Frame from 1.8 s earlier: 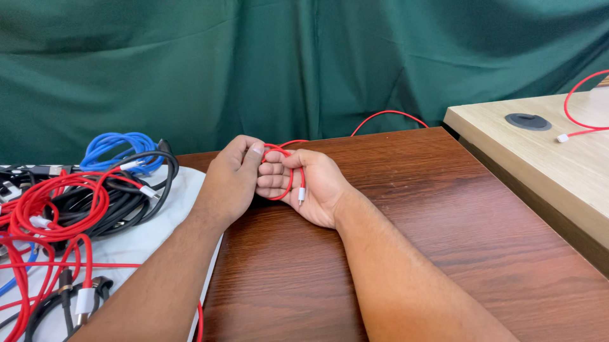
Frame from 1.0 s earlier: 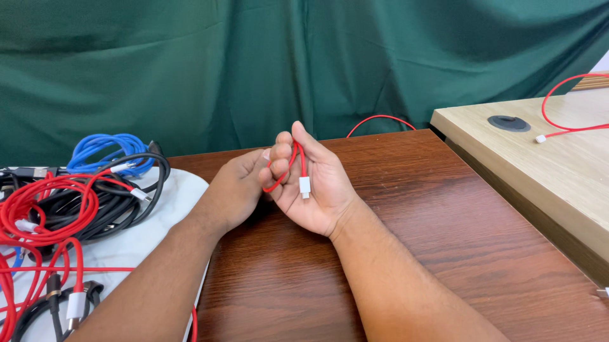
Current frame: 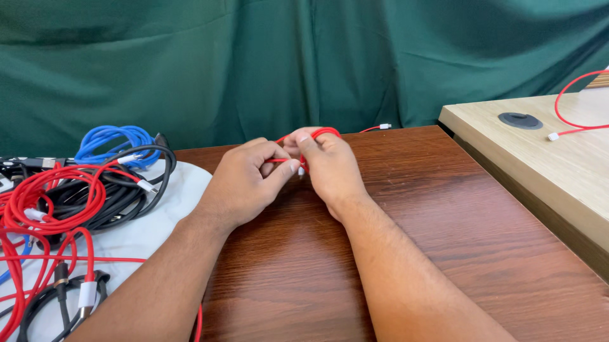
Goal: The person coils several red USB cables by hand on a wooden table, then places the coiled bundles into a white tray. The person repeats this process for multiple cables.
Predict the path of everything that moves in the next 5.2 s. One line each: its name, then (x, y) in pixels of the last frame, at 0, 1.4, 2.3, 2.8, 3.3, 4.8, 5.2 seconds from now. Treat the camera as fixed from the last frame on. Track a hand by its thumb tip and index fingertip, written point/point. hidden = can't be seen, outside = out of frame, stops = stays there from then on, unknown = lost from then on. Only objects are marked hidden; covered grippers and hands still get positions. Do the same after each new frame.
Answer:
red USB cable: (319, 135) (289, 169) (302, 157) (319, 137) (343, 124) (286, 184) (281, 180)
left hand: (295, 167)/(286, 173) (271, 137)/(279, 163) (278, 163)/(291, 168) (306, 178)/(300, 197) (299, 168)/(283, 180) (288, 144)/(285, 160) (295, 148)/(288, 166)
right hand: (299, 135)/(286, 144) (275, 132)/(289, 174) (312, 130)/(272, 105) (333, 118)/(325, 85) (320, 126)/(310, 115) (290, 203)/(275, 196) (284, 196)/(294, 204)

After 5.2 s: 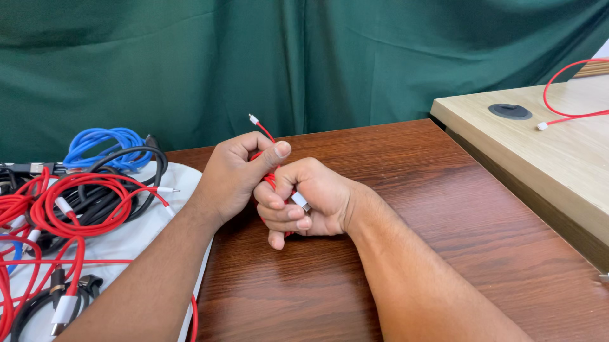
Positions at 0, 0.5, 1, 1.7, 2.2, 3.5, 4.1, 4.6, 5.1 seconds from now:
red USB cable: (271, 178) (272, 189) (275, 173) (299, 136) (333, 121) (282, 174) (269, 176) (263, 220) (278, 172)
left hand: (285, 144)/(278, 163) (266, 129)/(273, 163) (268, 143)/(283, 169) (285, 145)/(290, 182) (291, 161)/(268, 186) (282, 138)/(270, 157) (262, 125)/(269, 164) (260, 143)/(278, 165) (283, 163)/(277, 191)
right hand: (275, 193)/(285, 201) (260, 145)/(237, 184) (292, 97)/(302, 127) (325, 96)/(286, 91) (317, 106)/(309, 125) (278, 126)/(278, 177) (272, 119)/(290, 185) (262, 122)/(288, 164) (313, 97)/(319, 131)

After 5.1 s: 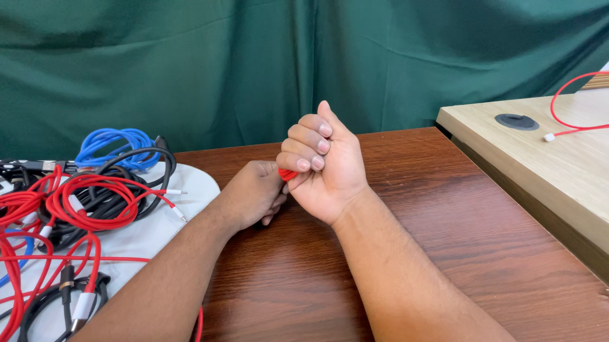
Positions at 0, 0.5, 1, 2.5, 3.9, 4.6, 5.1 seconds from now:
red USB cable: (286, 174) (302, 154) (288, 155) (306, 181) (292, 160) (288, 167) (285, 168)
left hand: (291, 165)/(284, 192) (276, 161)/(289, 170) (274, 161)/(286, 177) (292, 181)/(293, 185) (291, 169)/(283, 175) (279, 166)/(280, 171) (277, 166)/(278, 166)
right hand: (324, 101)/(329, 134) (341, 99)/(354, 137) (320, 108)/(340, 151) (294, 126)/(301, 162) (309, 129)/(294, 151) (298, 141)/(296, 169) (291, 138)/(290, 175)

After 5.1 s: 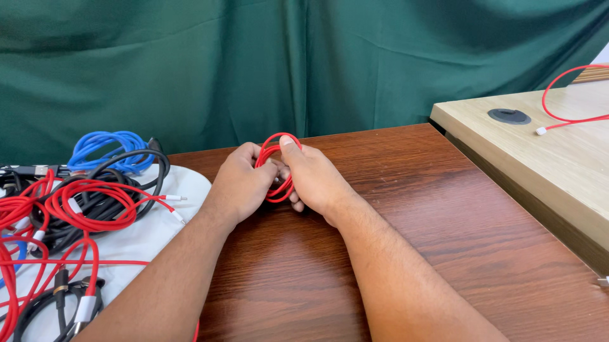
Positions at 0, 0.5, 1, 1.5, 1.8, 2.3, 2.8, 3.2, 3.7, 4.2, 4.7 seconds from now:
red USB cable: (279, 167) (291, 170) (294, 180) (307, 166) (300, 162) (292, 163) (289, 165) (278, 164) (281, 160) (268, 161) (263, 150)
left hand: (271, 166)/(273, 166) (279, 144)/(281, 173) (258, 139)/(252, 182) (277, 161)/(283, 179) (278, 165)/(290, 175) (286, 161)/(296, 165) (282, 160)/(287, 168) (277, 162)/(272, 167) (282, 158)/(283, 160) (265, 151)/(269, 153) (264, 140)/(264, 136)
right hand: (284, 137)/(284, 174) (298, 128)/(309, 153) (292, 135)/(315, 167) (318, 126)/(316, 161) (316, 123)/(314, 163) (310, 124)/(306, 163) (303, 131)/(300, 167) (294, 136)/(287, 169) (303, 133)/(293, 157) (288, 146)/(284, 164) (288, 140)/(277, 149)

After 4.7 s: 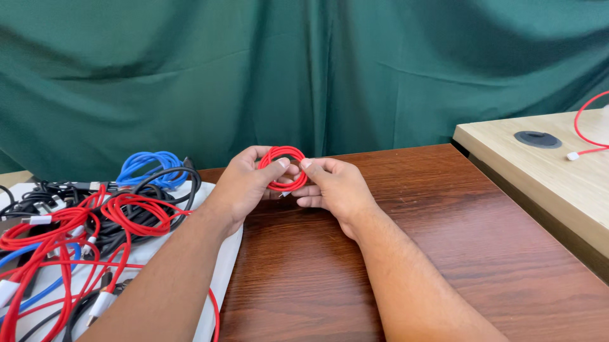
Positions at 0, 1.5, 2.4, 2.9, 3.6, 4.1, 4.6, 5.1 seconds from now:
red USB cable: (283, 169) outside (164, 227) stops
red USB cable: (592, 151) (592, 151) (592, 151) (592, 151) (592, 151) outside outside outside
left hand: (283, 160)/(283, 155) (47, 182)/(58, 188) (343, 157)/(351, 157) (490, 196)/(484, 193) outside outside outside outside
right hand: (306, 159)/(295, 167) (77, 193)/(85, 193) (329, 160)/(312, 163) (425, 174)/(412, 173) (581, 229)/(583, 206) outside outside outside

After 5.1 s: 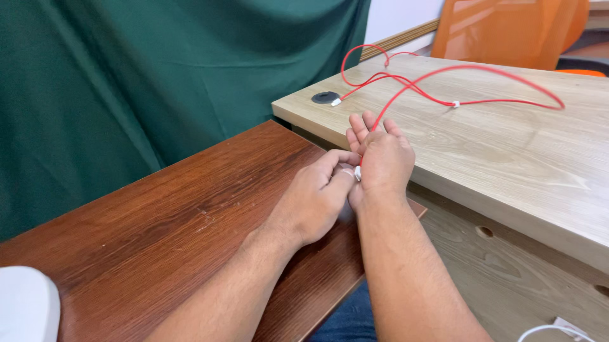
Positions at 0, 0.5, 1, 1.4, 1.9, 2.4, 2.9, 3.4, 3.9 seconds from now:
red USB cable: (466, 67) (316, 181) (155, 150) (60, 262) (75, 301) (109, 115) (144, 138) (102, 161) (83, 189)
left hand: (348, 171)/(359, 165) (214, 180)/(219, 188) (43, 221)/(62, 213) (116, 202)/(133, 191) (134, 196)/(147, 213) (93, 216)/(120, 225) (79, 233)/(88, 254) (16, 226)/(48, 234) (38, 234)/(71, 236)
right hand: (369, 141)/(387, 120) (267, 127)/(261, 125) (259, 127)/(248, 122) (174, 203)/(164, 185) (148, 227)/(161, 210) (196, 133)/(173, 138) (72, 212)/(56, 218) outside (13, 175)/outside

